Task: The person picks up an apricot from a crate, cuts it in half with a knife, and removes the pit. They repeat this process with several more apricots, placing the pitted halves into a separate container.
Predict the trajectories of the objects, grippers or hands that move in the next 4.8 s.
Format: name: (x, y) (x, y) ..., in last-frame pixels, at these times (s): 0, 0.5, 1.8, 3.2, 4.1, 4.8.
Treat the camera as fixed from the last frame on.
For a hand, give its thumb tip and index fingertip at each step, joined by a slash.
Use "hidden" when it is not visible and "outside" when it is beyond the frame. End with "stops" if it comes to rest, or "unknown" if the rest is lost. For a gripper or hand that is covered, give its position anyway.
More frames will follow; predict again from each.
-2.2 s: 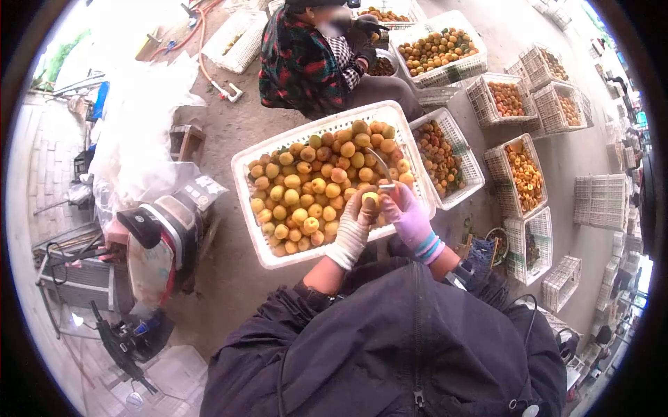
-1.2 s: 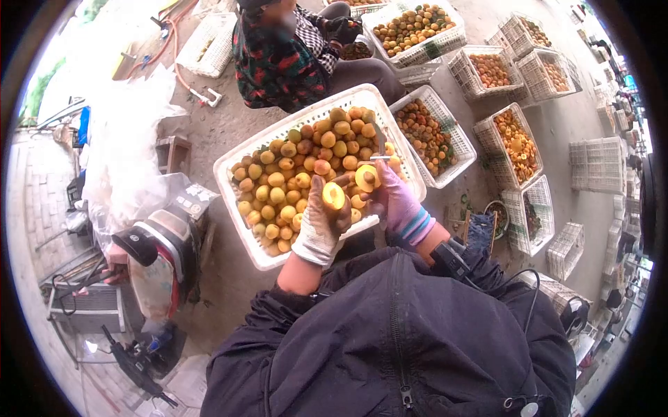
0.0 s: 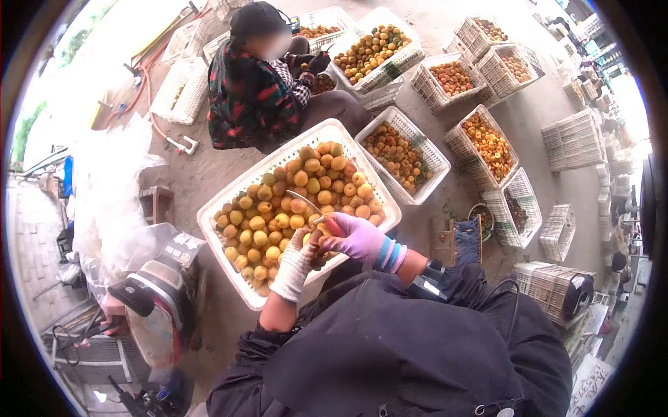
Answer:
curved knife with red handle: (319, 217) (311, 218) (363, 194) (481, 187) (324, 206) (332, 219)
apricot: (314, 236) (313, 232) (353, 208) hidden hidden hidden
apricot: hidden hidden hidden hidden (306, 207) (317, 216)
left hand: (316, 225)/(316, 226) (307, 227)/(320, 223) (352, 202)/(344, 186) (290, 185)/(274, 174) (314, 208)/(300, 191) (328, 220)/(311, 200)
right hand: (323, 238)/(321, 218) (317, 238)/(316, 223) (365, 206)/(356, 202) (476, 187)/(472, 187) (337, 209)/(341, 207) (343, 225)/(350, 221)

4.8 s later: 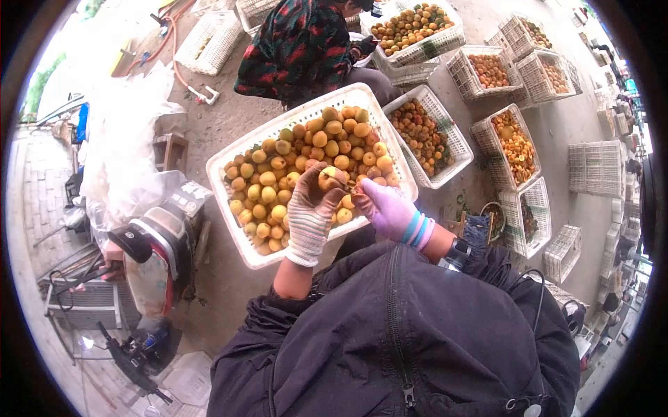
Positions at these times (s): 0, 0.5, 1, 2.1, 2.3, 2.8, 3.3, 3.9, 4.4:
curved knife with red handle: (347, 185) (345, 191) (346, 193) (334, 203) (364, 157) (365, 159) (342, 182) (409, 153) (408, 148)
apricot: (331, 178) (327, 182) (330, 180) (340, 205) (343, 195) (341, 195) (339, 196) (353, 191) (346, 190)
left hand: (342, 185)/(327, 160) (344, 184)/(327, 159) (328, 178)/(339, 165) (326, 179)/(354, 172) (314, 171)/(352, 165) (314, 175)/(331, 172) (315, 165)/(342, 159) (326, 165)/(361, 163) (318, 174)/(349, 162)
right hand: (357, 193)/(365, 191) (357, 196)/(365, 193) (358, 198)/(363, 192) (341, 207)/(340, 188) (362, 168)/(353, 164) (367, 167)/(354, 164) (352, 193)/(348, 168) (380, 139)/(373, 155) (380, 134)/(369, 162)

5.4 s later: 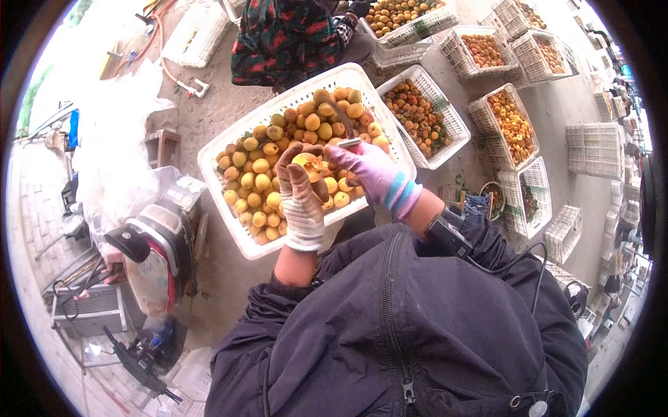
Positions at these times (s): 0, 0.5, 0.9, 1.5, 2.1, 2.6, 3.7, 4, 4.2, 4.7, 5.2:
curved knife with red handle: (350, 142) (351, 164) (382, 163) (504, 179) (507, 150) (377, 133) (360, 149) (342, 173) (342, 180) stops
apricot: (308, 168) (330, 185) (359, 174) (486, 179) hidden hidden hidden hidden hidden hidden hidden
apricot: hidden hidden hidden hidden (323, 172) (355, 147) (312, 170) (308, 164) (313, 167) (326, 173) (327, 170)
left hand: (294, 159)/(305, 143) (347, 182)/(334, 157) (371, 169)/(358, 146) (323, 177)/(319, 152) (330, 156)/(315, 151) (355, 141)/(353, 127) (322, 170)/(312, 148) (318, 166)/(310, 143) (322, 170)/(316, 147) (318, 170)/(328, 151) (325, 167)/(326, 150)
right hand: (331, 142)/(327, 151) (336, 176)/(336, 178) (369, 152)/(353, 154) (499, 166)/(492, 167) (503, 140)/(497, 142) (391, 136)/(377, 142) (365, 154)/(361, 154) (358, 179)/(359, 174) (357, 186)/(357, 179) stops

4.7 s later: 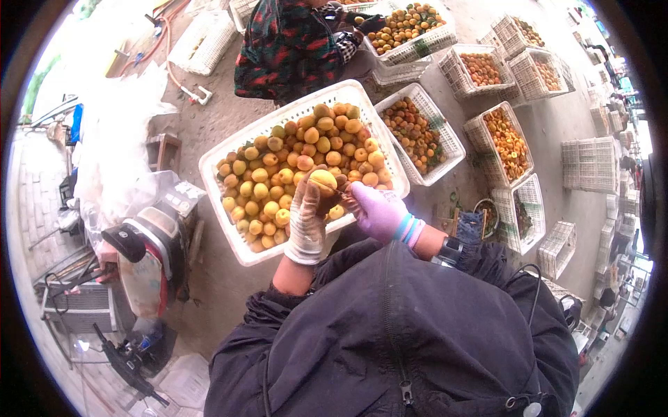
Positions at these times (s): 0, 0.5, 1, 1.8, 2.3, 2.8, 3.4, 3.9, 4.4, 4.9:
curved knife with red handle: (341, 193) (339, 189) (339, 190) (333, 173) (329, 182) (323, 191) (368, 130) (373, 137) (369, 127) (356, 155)
apricot: (323, 182) (324, 180) (320, 179) (330, 188) (325, 195) (323, 198) (330, 195) (333, 197) (326, 192) (284, 173)
left hand: (315, 179)/(325, 162) (321, 176)/(323, 162) (309, 175)/(338, 166) (318, 180)/(327, 157) (303, 172)/(334, 170) (300, 171)/(329, 167) (309, 173)/(339, 182) (313, 176)/(340, 171) (305, 170)/(329, 168) (288, 162)/(289, 160)
right hand: (354, 199)/(356, 190) (353, 197)/(356, 190) (354, 197)/(357, 190) (332, 185)/(335, 173) (333, 191)/(332, 176) (326, 200)/(325, 176) (352, 128)/(341, 134) (357, 136)/(348, 140) (367, 117)/(358, 132) (339, 158)/(332, 153)

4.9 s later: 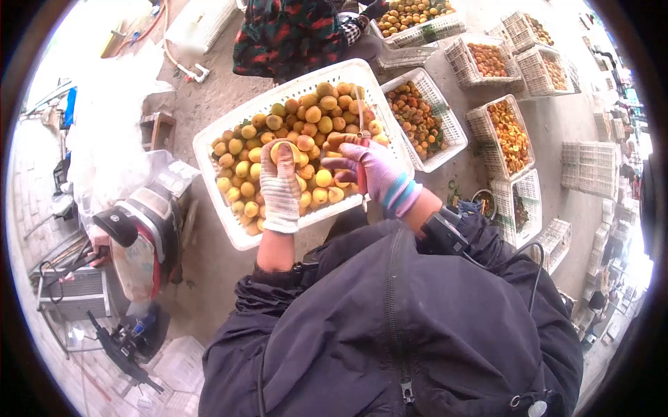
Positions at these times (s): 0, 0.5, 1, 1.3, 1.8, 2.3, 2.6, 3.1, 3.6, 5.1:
curved knife with red handle: (362, 138) (413, 142) (529, 161) (518, 150) (466, 134) (327, 165) (310, 178) (313, 173) (328, 178) (333, 167)
apricot: (284, 154) (397, 154) (530, 150) hidden hidden hidden hidden hidden hidden hidden
apricot: hidden hidden hidden hidden (279, 198) (284, 173) (285, 175) (289, 170) (301, 169) (331, 178)
left hand: (289, 142)/(290, 140) (389, 150)/(379, 126) (379, 186)/(372, 176) (340, 208)/(325, 202) (294, 191)/(268, 184) (284, 174)/(280, 155) (291, 176)/(280, 158) (303, 174)/(285, 151) (313, 166)/(302, 145) (319, 167)/(332, 148)
right hand: (344, 140)/(336, 134) (412, 135)/(392, 129) (540, 147)/(533, 145) (518, 139)/(510, 138) (470, 129)/(462, 132) (338, 173)/(334, 152) (321, 185)/(325, 173) (330, 179)/(328, 170) (344, 182)/(341, 173) (331, 172)/(338, 165)

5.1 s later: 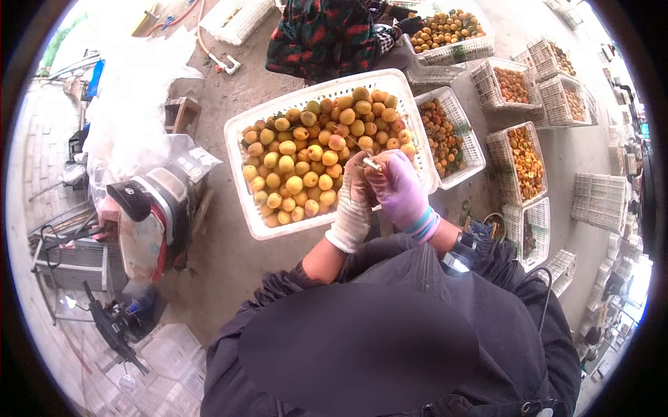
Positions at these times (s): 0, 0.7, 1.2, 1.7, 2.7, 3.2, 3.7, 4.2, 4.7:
curved knife with red handle: (372, 163) (365, 158) (417, 145) (408, 181) (413, 135) (417, 157) (525, 197) (511, 180) (474, 163)
apricot: (367, 173) (349, 173) (355, 184) (364, 192) (321, 169) (394, 168) (516, 190) hidden hidden
left hand: (358, 161)/(369, 147) (331, 159)/(357, 157) (331, 159)/(358, 160) (343, 164)/(372, 159) (335, 159)/(326, 150) (410, 166)/(397, 142) (411, 181)/(410, 174) (352, 221)/(344, 212) (304, 187)/(289, 169)
right hand: (370, 166)/(376, 161) (369, 166)/(366, 154) (394, 137)/(385, 145) (376, 161)/(376, 165) (396, 117)/(389, 141) (415, 146)/(397, 146) (531, 180)/(523, 178) (517, 162)/(508, 166) (473, 159)/(468, 161)

